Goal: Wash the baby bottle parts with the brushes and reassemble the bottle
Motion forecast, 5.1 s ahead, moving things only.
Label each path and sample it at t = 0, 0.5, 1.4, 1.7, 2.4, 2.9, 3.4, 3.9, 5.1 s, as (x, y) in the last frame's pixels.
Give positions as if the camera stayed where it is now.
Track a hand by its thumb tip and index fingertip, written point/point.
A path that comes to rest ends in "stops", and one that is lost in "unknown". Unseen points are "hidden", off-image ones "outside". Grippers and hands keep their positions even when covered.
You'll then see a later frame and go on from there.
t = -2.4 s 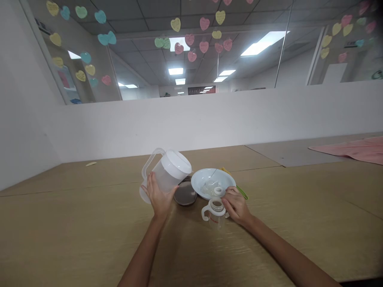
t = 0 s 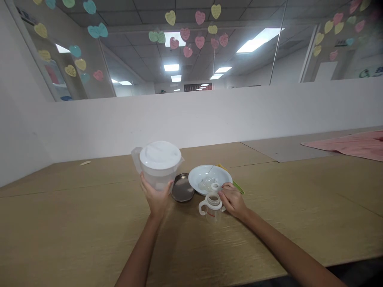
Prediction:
translucent lidded pitcher: (159, 167) (150, 175) stops
yellow sponge brush with green handle: (233, 182) (233, 182) (233, 182) (233, 182) (233, 182) (233, 182) (233, 182) (234, 177) (222, 166)
left hand: (171, 180)/(142, 172) (161, 177)/(135, 178) unknown
right hand: (220, 194)/(223, 204) (220, 193)/(223, 204) (220, 193)/(223, 203) (220, 193)/(223, 204) (220, 193)/(223, 203) (220, 193)/(221, 201) (237, 179)/(238, 184) (237, 184)/(238, 186) (233, 179)/(228, 177)

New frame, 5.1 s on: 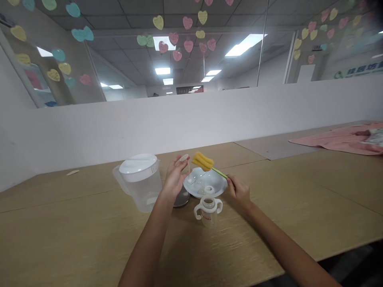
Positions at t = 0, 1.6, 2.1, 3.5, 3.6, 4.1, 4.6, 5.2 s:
yellow sponge brush with green handle: (214, 169) (221, 164) (221, 163) (216, 171) (217, 170) (215, 172) (215, 172) (218, 171)
bottle straw with disc top and white weight: (187, 163) hidden hidden hidden hidden hidden hidden (190, 174)
clear dome bottle cap: (198, 187) (198, 187) (200, 186) (181, 167) (180, 176) (179, 185) stops
right hand: (227, 180)/(223, 179) (232, 172)/(232, 174) (232, 172)/(231, 177) (226, 179)/(229, 184) stops

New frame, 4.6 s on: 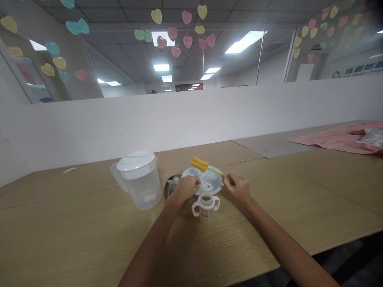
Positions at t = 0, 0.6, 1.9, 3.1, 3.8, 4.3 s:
bottle straw with disc top and white weight: hidden (188, 172) (173, 192) stops
white screw collar with nipple: (208, 187) (208, 187) (208, 187) (204, 184) (185, 167) (178, 189)
left hand: (196, 184)/(199, 184) (194, 173)/(192, 171) (175, 189)/(180, 189) (208, 190)/(207, 188) (184, 169)/(183, 161) (177, 186)/(180, 181)

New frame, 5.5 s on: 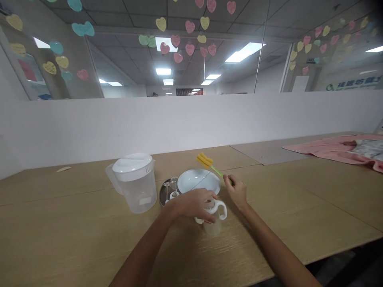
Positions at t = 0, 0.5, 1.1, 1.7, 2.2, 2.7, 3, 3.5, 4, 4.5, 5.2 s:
yellow sponge brush with green handle: (215, 170) (219, 131) (207, 150) (213, 158) (232, 161) (225, 184) (225, 190) stops
clear baby bottle with white handles: (211, 214) (183, 166) (178, 168) (190, 174) (188, 175) (220, 214) (212, 211) (208, 211) stops
thin wire straw brush: (199, 182) (199, 182) (199, 182) (199, 182) (199, 182) (199, 182) (199, 182) (198, 186) (202, 180) (221, 135) (204, 143)
bottle straw with disc top and white weight: (167, 192) (167, 192) (167, 192) (167, 192) (167, 192) (167, 192) (167, 192) (171, 196) (171, 194) (189, 165) (189, 167)
left hand: (216, 224)/(219, 201) (192, 170)/(185, 158) (190, 172)/(181, 157) (196, 181)/(192, 165) (195, 179)/(190, 160) (229, 222)/(230, 192) (221, 217)/(220, 192) (177, 190)/(177, 189) (171, 188)/(173, 188) (193, 168)/(192, 168) (193, 168)/(197, 165)
right hand: (225, 177)/(225, 184) (232, 141)/(231, 145) (226, 136)/(223, 144) (222, 138)/(222, 149) (237, 156)/(235, 158) (227, 189)/(226, 189) (226, 192)/(228, 191) (201, 184)/(200, 184) (208, 178)/(204, 180) (207, 145)/(203, 145) (197, 150)/(195, 151)

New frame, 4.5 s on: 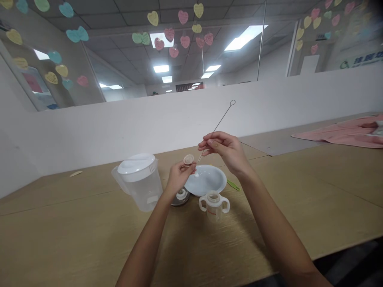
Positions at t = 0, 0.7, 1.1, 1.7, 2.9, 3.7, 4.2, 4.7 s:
thin wire straw brush: (215, 130) (200, 140) (195, 149) (196, 160) (237, 145) (200, 183) stops
bottle straw with disc top and white weight: (190, 163) (191, 165) (190, 162) (196, 167) (185, 158) (188, 163) (207, 178) (204, 189)
left hand: (196, 165)/(196, 165) (196, 165)/(199, 162) (193, 162)/(196, 163) (200, 170)/(204, 173) (190, 160)/(193, 162) (192, 164)/(196, 165) (203, 192)/(202, 192) (211, 204)/(211, 201)
right hand: (207, 141)/(204, 141) (197, 147)/(195, 147) (195, 153)/(191, 156) (201, 145)/(202, 161) (244, 128)/(237, 140) (193, 169)/(188, 167) (211, 180)/(207, 181) unknown

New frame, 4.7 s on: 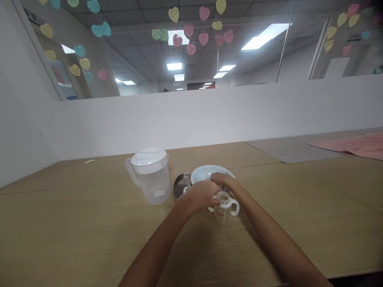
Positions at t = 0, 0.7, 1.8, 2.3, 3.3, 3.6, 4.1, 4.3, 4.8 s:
bottle straw with disc top and white weight: (215, 187) (214, 172) (221, 198) (221, 198) (221, 198) hidden hidden hidden hidden
white screw collar with nipple: (187, 191) (187, 191) (187, 188) (205, 165) (232, 190) (223, 194) (218, 194) stops
left hand: (221, 204)/(220, 200) (220, 201)/(212, 204) (186, 184)/(186, 184) (204, 167)/(210, 168) (225, 211)/(214, 187) (221, 210)/(216, 191) (219, 210)/(213, 190) (221, 211)/(215, 191) (220, 210)/(214, 194)

